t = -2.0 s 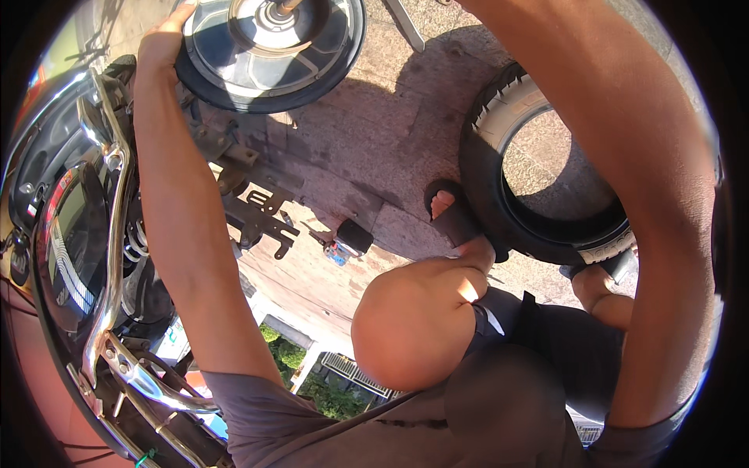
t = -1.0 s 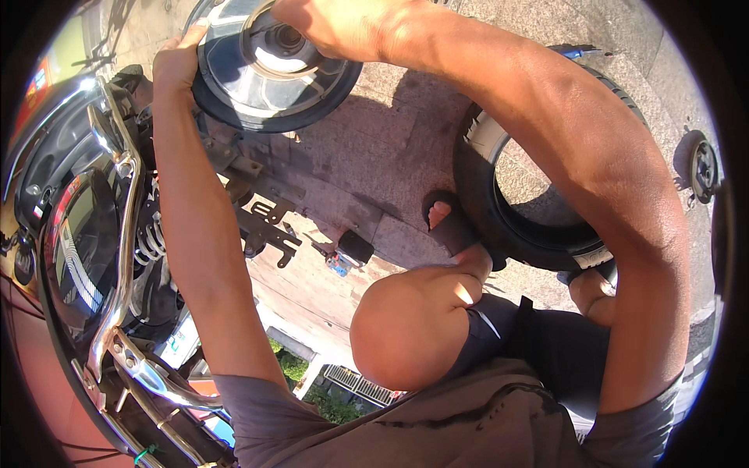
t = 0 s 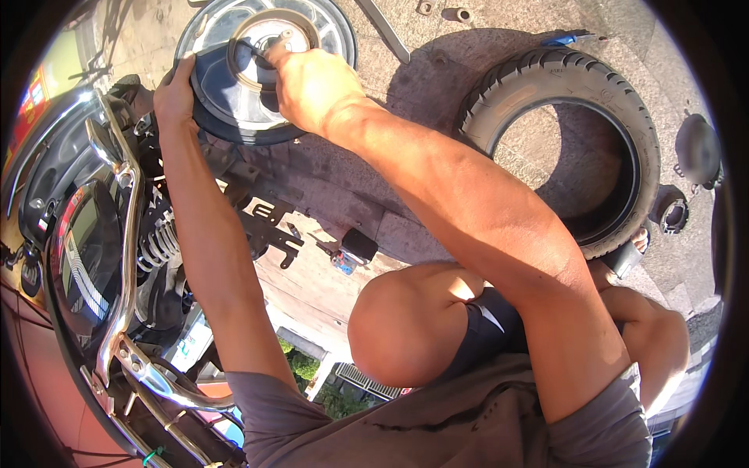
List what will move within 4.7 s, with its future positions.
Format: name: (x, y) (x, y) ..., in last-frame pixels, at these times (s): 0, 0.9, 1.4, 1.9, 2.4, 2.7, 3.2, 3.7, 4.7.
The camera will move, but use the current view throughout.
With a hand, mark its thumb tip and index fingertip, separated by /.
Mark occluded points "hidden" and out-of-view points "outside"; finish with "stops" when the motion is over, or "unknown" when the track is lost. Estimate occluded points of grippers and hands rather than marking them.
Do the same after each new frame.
thin metal screwdriver: (263, 55) (334, 47) (288, 17) (322, 19) (342, 43) (349, 57) (342, 98) (297, 35) (316, 64)
left hand: (190, 55)/(193, 63) (198, 53)/(187, 66) (201, 51)/(191, 61) (201, 46)/(192, 61) (206, 47)/(193, 62) (211, 44)/(193, 61) (225, 45)/(196, 60) (210, 44)/(195, 56) (217, 42)/(197, 57)
right hand: (288, 80)/(274, 64) (365, 49)/(344, 43) (313, 19)/(332, 18) (352, 27)/(333, 19) (357, 52)/(351, 49) (364, 64)/(358, 66) (356, 102)/(347, 110) (308, 66)/(318, 63) (350, 86)/(343, 73)

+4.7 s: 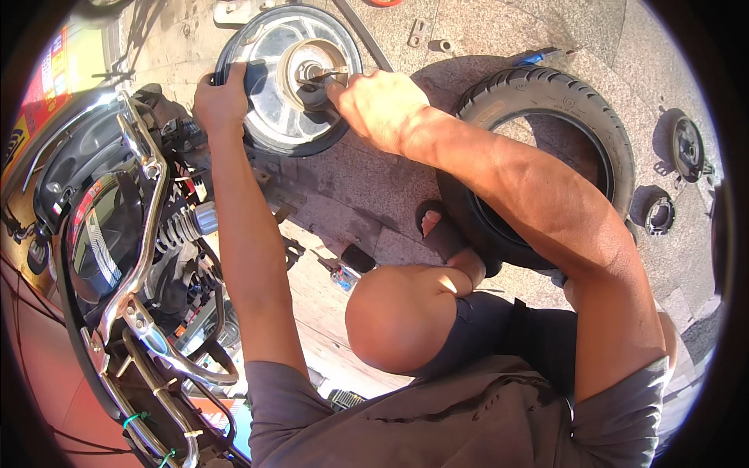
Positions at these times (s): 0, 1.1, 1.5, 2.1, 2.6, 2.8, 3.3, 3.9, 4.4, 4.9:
thin metal screwdriver: (323, 84) (331, 76) (333, 79) (341, 79) (347, 80) (379, 119) (365, 95) (357, 97) (358, 105) (365, 124)
left hand: (243, 60)/(224, 72) (255, 59)/(229, 71) (253, 59)/(229, 73) (257, 58)/(229, 74) (258, 62)/(233, 74) (255, 58)/(229, 69) (257, 60)/(228, 65) (258, 65)/(228, 65) (271, 73)/(236, 68) (272, 75)/(235, 74)
right hand: (349, 103)/(345, 93) (355, 110)/(355, 107) (361, 107)/(355, 99) (351, 90)/(351, 87) (378, 107)/(363, 89) (399, 131)/(389, 121) (384, 94)/(371, 92) (378, 107)/(385, 111) (379, 117)/(387, 118) (384, 139)/(374, 127)

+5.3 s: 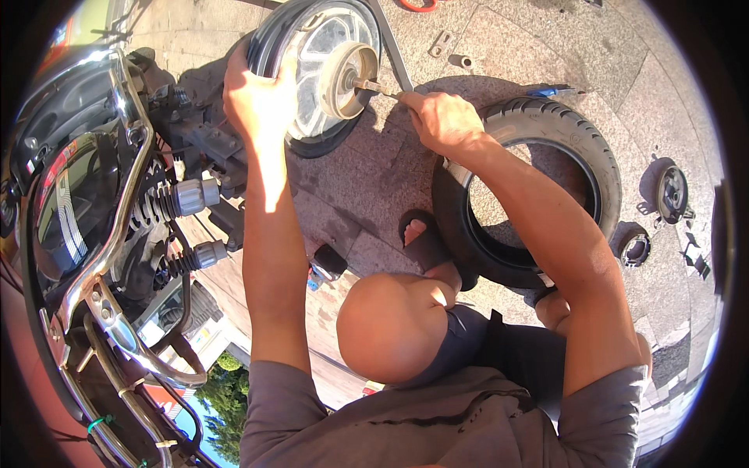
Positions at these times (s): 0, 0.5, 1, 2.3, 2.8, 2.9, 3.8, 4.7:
metal wheel rim with hub motor: (316, 76) (318, 74) (318, 75) (318, 78) (320, 75) (321, 76) (353, 88) (350, 101)
thin metal screwdriver: (393, 97) (389, 101) (373, 104) (374, 119) (430, 73) (439, 69) hidden hidden
left hand: (292, 53)/(251, 42) (292, 52)/(249, 41) (297, 49)/(247, 43) (292, 59)/(254, 48) (300, 50)/(255, 48) (299, 52)/(254, 50) (380, 117)/(310, 100) (318, 153)/(331, 133)
right hand: (414, 113)/(407, 104) (404, 110)/(399, 106) (400, 112)/(400, 112) (394, 123)/(386, 119) (446, 83)/(438, 74) (455, 77)/(447, 68) (306, 44)/(364, 45) (319, 33)/(353, 15)

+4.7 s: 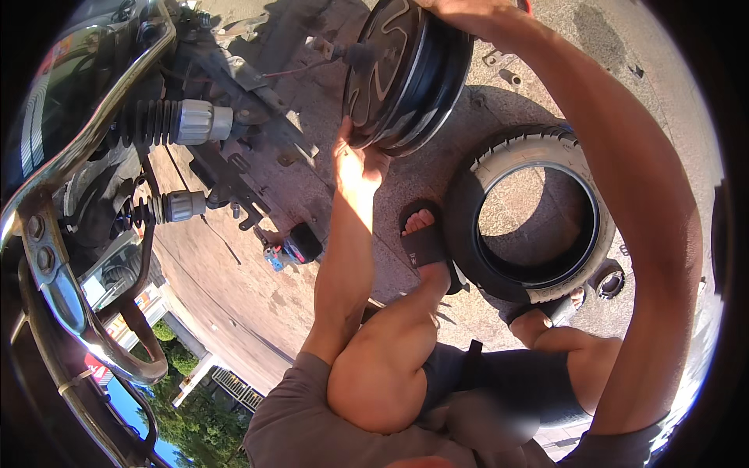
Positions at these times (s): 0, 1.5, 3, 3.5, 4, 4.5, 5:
metal wheel rim with hub motor: (407, 73) (367, 66) (345, 34) (367, 37) (377, 38) (382, 41) (387, 41)
thin metal screwdriver: hidden hidden (452, 66) (432, 79) (440, 84) (433, 90) (436, 84)
left hand: (344, 117)/(367, 100) (357, 123)/(388, 110) (281, 14)/(271, 1) (314, 23)/outside (327, 21)/outside (339, 21)/outside (345, 17)/outside
right hand: outside outside (471, 84)/(457, 63) (444, 88)/(432, 84) (452, 95)/(438, 89) (455, 93)/(439, 87) (457, 91)/(444, 87)

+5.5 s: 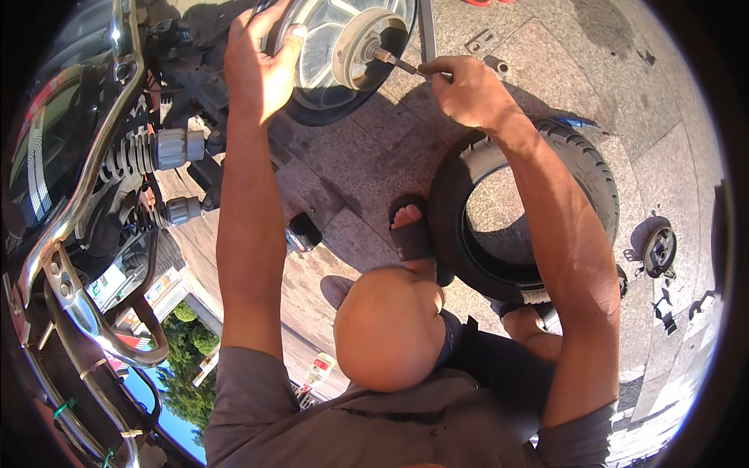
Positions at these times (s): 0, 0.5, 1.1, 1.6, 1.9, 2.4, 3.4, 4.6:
thin metal screwdriver: (419, 74) (417, 75) (417, 71) (420, 45) (420, 37) stops
left hand: (287, 34)/(274, 10) (288, 35)/(273, 10) (288, 31)/(276, 8) (298, 27)/(284, 3) (302, 24)/(286, 0) stops
right hand: (434, 79)/(422, 72) (429, 80)/(416, 72) (431, 75)/(423, 66) (438, 55)/(426, 46) (436, 51)/(426, 43) (435, 46)/(425, 36) (439, 58)/(428, 46) (448, 60)/(427, 44)

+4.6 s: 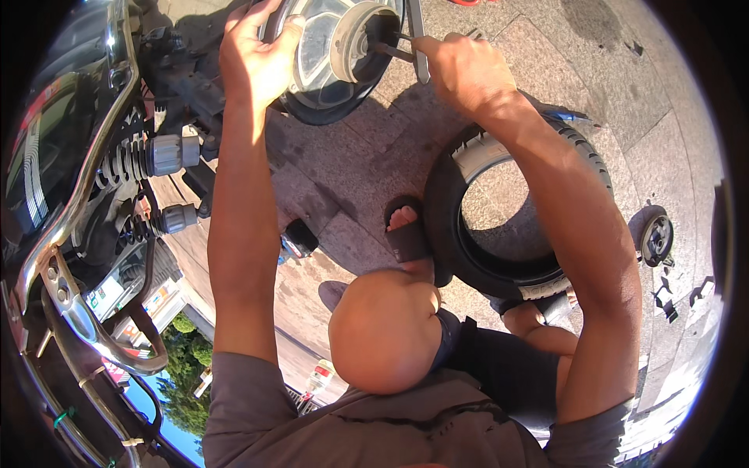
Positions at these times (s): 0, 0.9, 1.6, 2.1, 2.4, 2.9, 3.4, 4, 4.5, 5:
metal wheel rim with hub motor: (339, 44) (333, 41) (329, 37) (325, 40) (334, 40) (331, 44) (330, 44) (331, 43) (329, 40) (329, 36)
thin metal screwdriver: (407, 37) (409, 34) (407, 30) (403, 36) (398, 74) (389, 76) (393, 73) (385, 78) (383, 79) (409, 41)
left hand: (289, 27)/(280, 1) (295, 24)/outside (283, 4)/outside (275, 12)/outside (292, 16)/outside (291, 25)/(278, 2) (289, 30)/(275, 7) (288, 33)/(275, 10) (280, 33)/(265, 15) (282, 27)/(269, 5)
right hand: (439, 59)/(418, 44) (430, 57)/(418, 45) (434, 50)/(416, 33) (426, 52)/(416, 42) (419, 77)/(405, 74) (411, 94)/(403, 87) (415, 95)/(409, 92) (408, 101)/(399, 90) (398, 90)/(382, 85) (423, 52)/(416, 43)

